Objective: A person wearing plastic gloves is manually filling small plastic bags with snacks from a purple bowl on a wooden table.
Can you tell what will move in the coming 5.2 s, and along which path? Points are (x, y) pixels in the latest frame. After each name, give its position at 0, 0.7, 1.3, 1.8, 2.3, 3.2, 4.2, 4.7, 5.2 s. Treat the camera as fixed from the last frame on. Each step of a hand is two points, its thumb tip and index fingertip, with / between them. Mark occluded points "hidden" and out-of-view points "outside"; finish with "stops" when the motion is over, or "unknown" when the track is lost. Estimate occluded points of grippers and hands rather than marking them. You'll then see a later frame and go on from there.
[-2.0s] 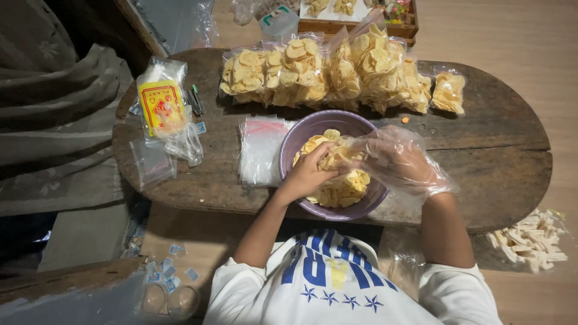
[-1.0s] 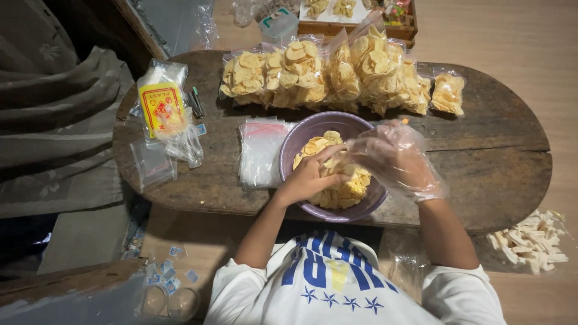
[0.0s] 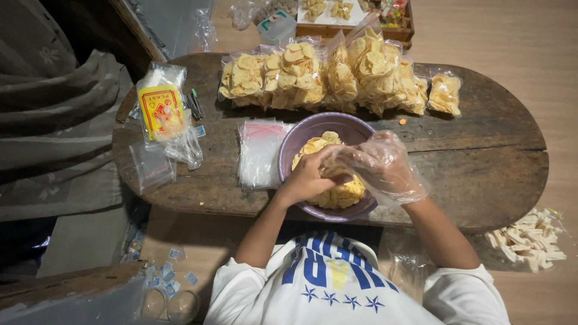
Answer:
clear zip bag of chips: (336, 169) (325, 150) (324, 148) (325, 149) (341, 161) (342, 162) (334, 171) stops
left hand: (349, 186)/(349, 153) (331, 172)/(322, 146) (336, 164)/(321, 142) (337, 167)/(320, 137) (341, 180)/(342, 145) (354, 189)/(346, 149) (350, 194)/(352, 167) (347, 192)/(345, 175) (335, 198)/(340, 158)
right hand: (348, 157)/(345, 158) (346, 180)/(345, 166) (332, 189)/(342, 171) (356, 167)/(351, 156) (366, 169)/(360, 155) (353, 146)/(350, 135) (349, 152)/(347, 154) (341, 173)/(338, 171) (353, 177)/(348, 172)

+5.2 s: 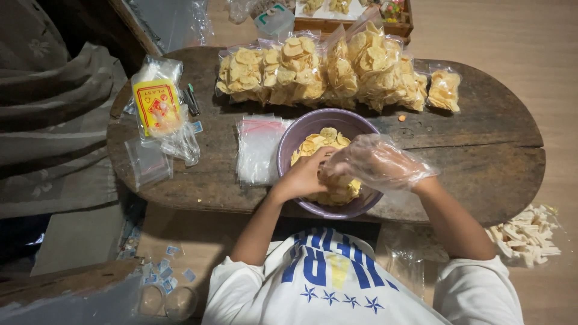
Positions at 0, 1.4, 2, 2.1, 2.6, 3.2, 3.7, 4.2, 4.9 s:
clear zip bag of chips: (332, 172) (306, 146) (316, 144) (321, 144) (340, 157) (335, 162) (335, 166) (334, 171) (330, 173)
left hand: (335, 195)/(340, 155) (323, 153)/(315, 132) (326, 155)/(322, 135) (326, 154)/(324, 135) (349, 172)/(347, 150) (348, 178)/(344, 157) (349, 182)/(348, 158) (345, 185)/(345, 164) (337, 167)/(337, 161)
right hand: (353, 173)/(348, 169) (358, 172)/(357, 166) (356, 184)/(356, 185) (359, 185)/(357, 185) (361, 153)/(355, 149) (345, 165)/(347, 153) (336, 156)/(347, 158) (333, 164)/(336, 159) (343, 165)/(341, 162)

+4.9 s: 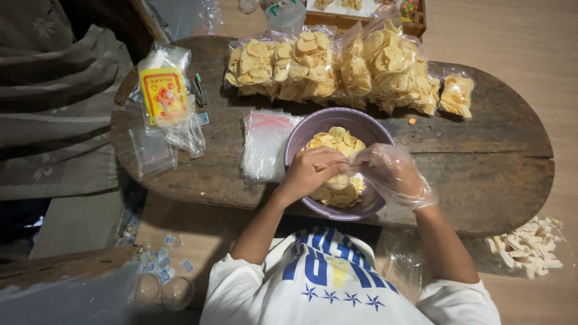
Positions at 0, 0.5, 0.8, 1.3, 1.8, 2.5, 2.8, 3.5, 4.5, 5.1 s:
clear zip bag of chips: (340, 175) (338, 172) (339, 172) (342, 175) (343, 175) (343, 178) (344, 175) (350, 175) (349, 174) (355, 157)
left hand: (347, 169)/(347, 163) (334, 163)/(334, 158) (331, 163)/(331, 159) (335, 166)/(337, 164) (331, 169)/(331, 166) (333, 167)/(333, 166) (327, 165)/(328, 164) (339, 167)/(342, 164) (330, 165)/(332, 162) (327, 140)/(322, 140)
right hand: (353, 168)/(352, 165) (351, 165)/(357, 163) (356, 167)/(358, 165) (354, 171)/(358, 168) (359, 170)/(359, 167) (351, 170)/(355, 167) (365, 171)/(371, 171) (364, 170)/(369, 169) (372, 166)/(374, 169) (348, 183)/(360, 154)

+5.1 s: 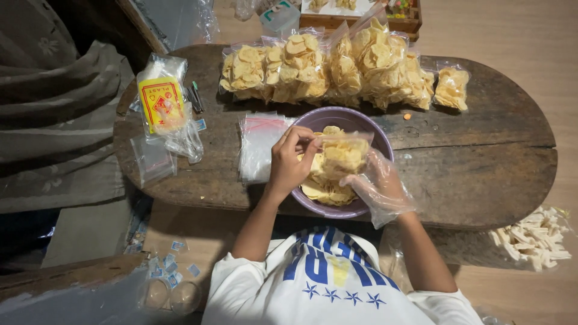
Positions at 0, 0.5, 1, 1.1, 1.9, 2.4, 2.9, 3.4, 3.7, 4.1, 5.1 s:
clear zip bag of chips: (344, 154) (427, 101) (440, 74) (440, 74) stops
clear zip bag: hidden hidden hidden hidden hidden (263, 135) (249, 139) (303, 129) (339, 141) (334, 141) (333, 169)
left hand: (317, 139)/(314, 140) (276, 132)/(277, 144) (275, 141)/(266, 134) (276, 143)/(265, 133) (267, 125)/(264, 126) (274, 134)/(271, 131) (242, 141)/(238, 139) (303, 154)/(301, 155) (341, 177)/(337, 165) (334, 167)/(334, 159) (324, 171)/(324, 170)
right hand: (342, 182)/(353, 152) (429, 123)/(424, 121) (452, 82)/(455, 77) (450, 86)/(456, 88) (337, 168)/(339, 162) (337, 171)/(338, 163) (336, 172)/(339, 166) (336, 170)/(336, 159) (340, 165)/(339, 156) (342, 163)/(341, 154) (330, 177)/(338, 176)

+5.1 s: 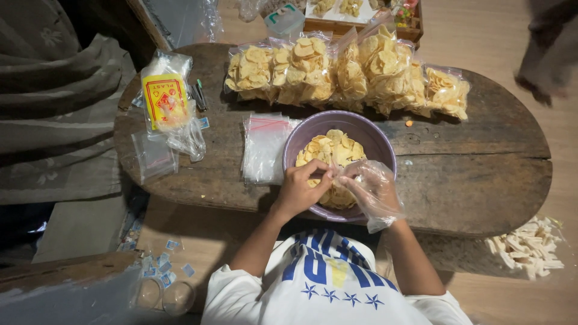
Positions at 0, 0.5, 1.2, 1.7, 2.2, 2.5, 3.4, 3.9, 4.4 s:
clear zip bag: (338, 172) (325, 158) (331, 158) (337, 163) (333, 163) (279, 145) (301, 161) (305, 158) (328, 152)
left hand: (329, 173)/(329, 172) (340, 177)/(338, 179) (316, 154)/(322, 147) (351, 191)/(353, 147) (324, 161)/(338, 142) (291, 144)/(279, 125) (301, 159)/(305, 139) (302, 164)/(304, 137) (330, 165)/(326, 136)
right hand: (335, 180)/(343, 180) (347, 172)/(343, 169) (346, 197)/(349, 167) (340, 171)/(340, 160) (330, 174)/(325, 158) (350, 152)/(341, 136) (322, 193)/(316, 160) (324, 181)/(315, 175) (351, 157)/(347, 145)

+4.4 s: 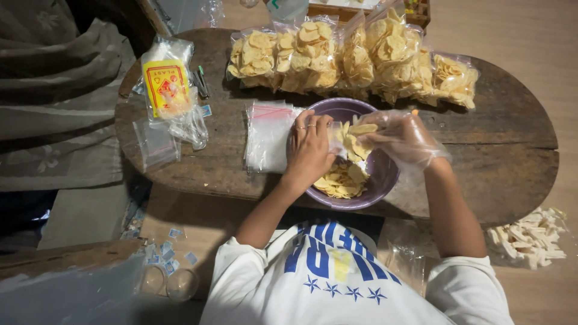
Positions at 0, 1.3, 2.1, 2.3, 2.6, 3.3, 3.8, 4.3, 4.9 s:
clear zip bag: (332, 140) (338, 139) (307, 143) (304, 147) (303, 152) (319, 151) (334, 147) (334, 148) (306, 140)
left hand: (334, 153)/(331, 123) (359, 147)/(337, 120) (318, 153)/(307, 128) (320, 155)/(315, 131) (320, 158)/(318, 132) (337, 160)/(341, 130) (353, 154)/(351, 122) (344, 161)/(352, 125) (330, 153)/(318, 117)
right hand: (357, 144)/(353, 132) (369, 148)/(358, 129) (345, 174)/(338, 164) (347, 176)/(342, 165) (356, 166)/(357, 156) (366, 131)/(362, 129) (370, 122)/(369, 114) (365, 128)/(370, 121) (345, 182)/(335, 159)

